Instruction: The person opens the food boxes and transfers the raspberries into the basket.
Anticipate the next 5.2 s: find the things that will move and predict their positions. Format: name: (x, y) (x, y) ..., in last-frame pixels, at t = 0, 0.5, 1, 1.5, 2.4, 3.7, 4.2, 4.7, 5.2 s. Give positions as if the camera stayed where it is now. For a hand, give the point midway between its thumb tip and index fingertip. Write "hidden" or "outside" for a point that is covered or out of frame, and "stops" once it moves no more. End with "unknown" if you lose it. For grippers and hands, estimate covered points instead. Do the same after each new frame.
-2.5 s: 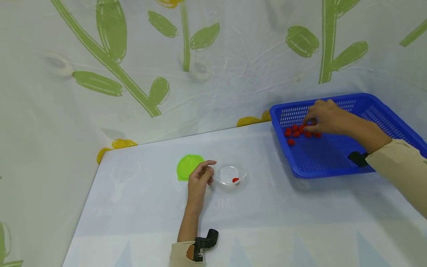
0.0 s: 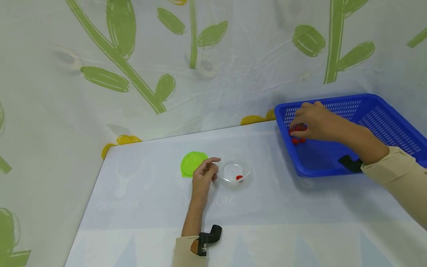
red raspberry: (240, 178) (240, 178) (240, 178) (240, 178) (239, 178) (235, 165) (254, 154) (284, 135) (305, 124)
right hand: (291, 136) (270, 148) (249, 158) (236, 171) (238, 179) (236, 168) (255, 157) (286, 139) (307, 128)

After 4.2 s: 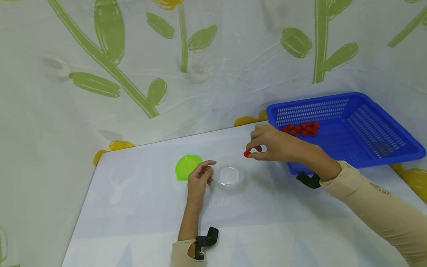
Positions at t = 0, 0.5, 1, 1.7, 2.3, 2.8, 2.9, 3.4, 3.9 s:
red raspberry: (247, 154) (276, 135) (296, 124) (302, 127) (300, 131) (300, 134) (301, 135) (303, 136) (306, 137)
right hand: (249, 158) (278, 139) (298, 127) (303, 130) (303, 134) (303, 137) (303, 138) (303, 139) (303, 131)

